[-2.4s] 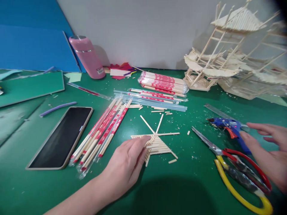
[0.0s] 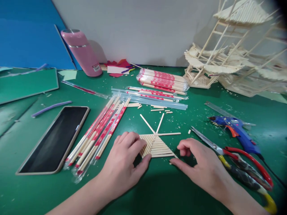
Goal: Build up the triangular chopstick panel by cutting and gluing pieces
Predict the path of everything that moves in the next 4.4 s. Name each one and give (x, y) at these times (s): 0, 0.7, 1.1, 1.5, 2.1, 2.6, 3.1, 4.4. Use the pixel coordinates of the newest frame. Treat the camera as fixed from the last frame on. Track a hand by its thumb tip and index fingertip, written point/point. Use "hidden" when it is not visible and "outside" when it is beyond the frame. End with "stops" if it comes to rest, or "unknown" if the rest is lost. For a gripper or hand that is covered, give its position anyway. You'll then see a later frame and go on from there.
left hand: (147, 152)/(148, 146) (153, 155)/(156, 156) (153, 154)/(155, 156) (153, 155)/(155, 156) (152, 155)/(155, 158) (153, 155)/(157, 156) (151, 154)/(157, 156) (150, 153)/(158, 154)
right hand: (175, 157)/(178, 152) (175, 154)/(174, 156) (179, 155)/(177, 153) (179, 154)/(177, 158) (178, 155)/(177, 159) (178, 153)/(176, 158) (179, 152)/(177, 158) (182, 152)/(177, 156)

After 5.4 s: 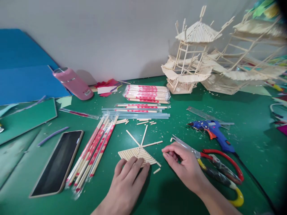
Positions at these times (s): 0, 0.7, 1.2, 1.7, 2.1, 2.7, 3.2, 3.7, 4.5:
left hand: (143, 175)/(150, 166) (145, 171)/(150, 165) (145, 171)/(150, 165) (142, 169)/(147, 164) (139, 166)/(142, 167) (139, 166)/(142, 168) (123, 157)/(128, 153) (86, 145)/(90, 143) (106, 144)/(108, 147)
right hand: (166, 155)/(163, 155) (183, 166)/(182, 178) unknown

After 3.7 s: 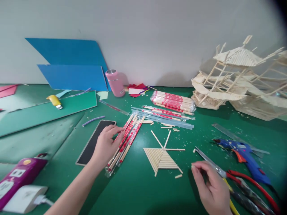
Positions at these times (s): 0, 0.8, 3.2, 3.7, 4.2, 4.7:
short chopstick offcut: (178, 176) (178, 176) (178, 176) (178, 176) (179, 181) (173, 147)
bare wooden chopstick: hidden hidden hidden (179, 153) (163, 142) (158, 137)
bare wooden chopstick: hidden hidden hidden (179, 151) (163, 140) (158, 135)
clear and red chopstick wrapper: hidden hidden (144, 131) (141, 141) stops
left hand: (124, 133)/(125, 132) (135, 136)/(135, 139) (137, 129)/(137, 124) (169, 163)/(170, 175) (159, 147)/(162, 153) (154, 146)/(156, 151)

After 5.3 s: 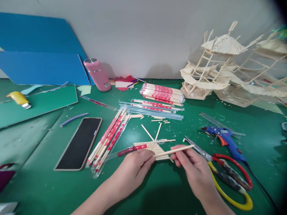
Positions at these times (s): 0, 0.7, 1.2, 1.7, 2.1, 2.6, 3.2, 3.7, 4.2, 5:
bare wooden chopstick: (164, 153) (175, 166) (184, 170) (202, 161) (187, 160) (189, 154) (170, 171) (161, 170) (156, 170) (146, 172)
bare wooden chopstick: (155, 155) (135, 125) (133, 128) (131, 130) stops
clear and red chopstick wrapper: (132, 149) (107, 126) (111, 126) stops
left hand: (153, 157)/(155, 167) (133, 128)/(133, 129) (133, 135)/(134, 134) (143, 148)/(145, 144) (143, 149)/(145, 144) (142, 149)/(144, 144) (156, 176)/(159, 171) (155, 172)/(157, 174) (149, 172)/(153, 175) (149, 174)/(152, 175)
right hand: (179, 151)/(172, 150) (192, 153)/(187, 151) (202, 155)/(195, 155) (202, 153)/(192, 143) (184, 156)/(174, 148) (192, 148)/(186, 143) (183, 166)/(184, 169) (185, 166)/(181, 164) (182, 168)/(181, 166) (168, 172)/(165, 172)

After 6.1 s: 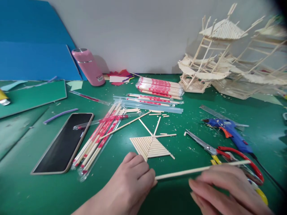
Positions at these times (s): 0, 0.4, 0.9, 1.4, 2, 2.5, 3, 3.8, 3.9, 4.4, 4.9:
bare wooden chopstick: (197, 170) (186, 170) (190, 160) (185, 159) (182, 157) (181, 155) stops
left hand: (152, 181)/(153, 189) (153, 177)/(151, 186) (137, 153)/(146, 146) (144, 153)/(150, 148) (143, 152)/(151, 148) (143, 153)/(149, 150) (145, 159)/(148, 158) (147, 155)/(151, 159) stops
right hand: (196, 186)/(189, 185) (179, 171)/(173, 171) (180, 159)/(173, 159) (172, 159)/(166, 160) (172, 157)/(165, 158) (171, 157)/(165, 158) (172, 158)/(166, 161) (171, 159)/(165, 159) (170, 159)/(165, 160) (172, 161)/(168, 157) (178, 158)/(171, 157)

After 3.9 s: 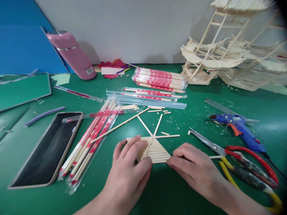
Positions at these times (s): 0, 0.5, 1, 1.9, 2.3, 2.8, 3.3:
left hand: (146, 160)/(150, 164) (147, 161)/(150, 167) (148, 160)/(151, 165) (147, 160)/(153, 163) (147, 160)/(152, 163) (147, 160)/(152, 163) (152, 164)/(154, 162)
right hand: (173, 163)/(167, 164) (175, 165)/(170, 161) (182, 161)/(174, 160) (180, 160)/(173, 161) (179, 160)/(173, 162) (180, 160)/(174, 163) (182, 161)/(177, 164)

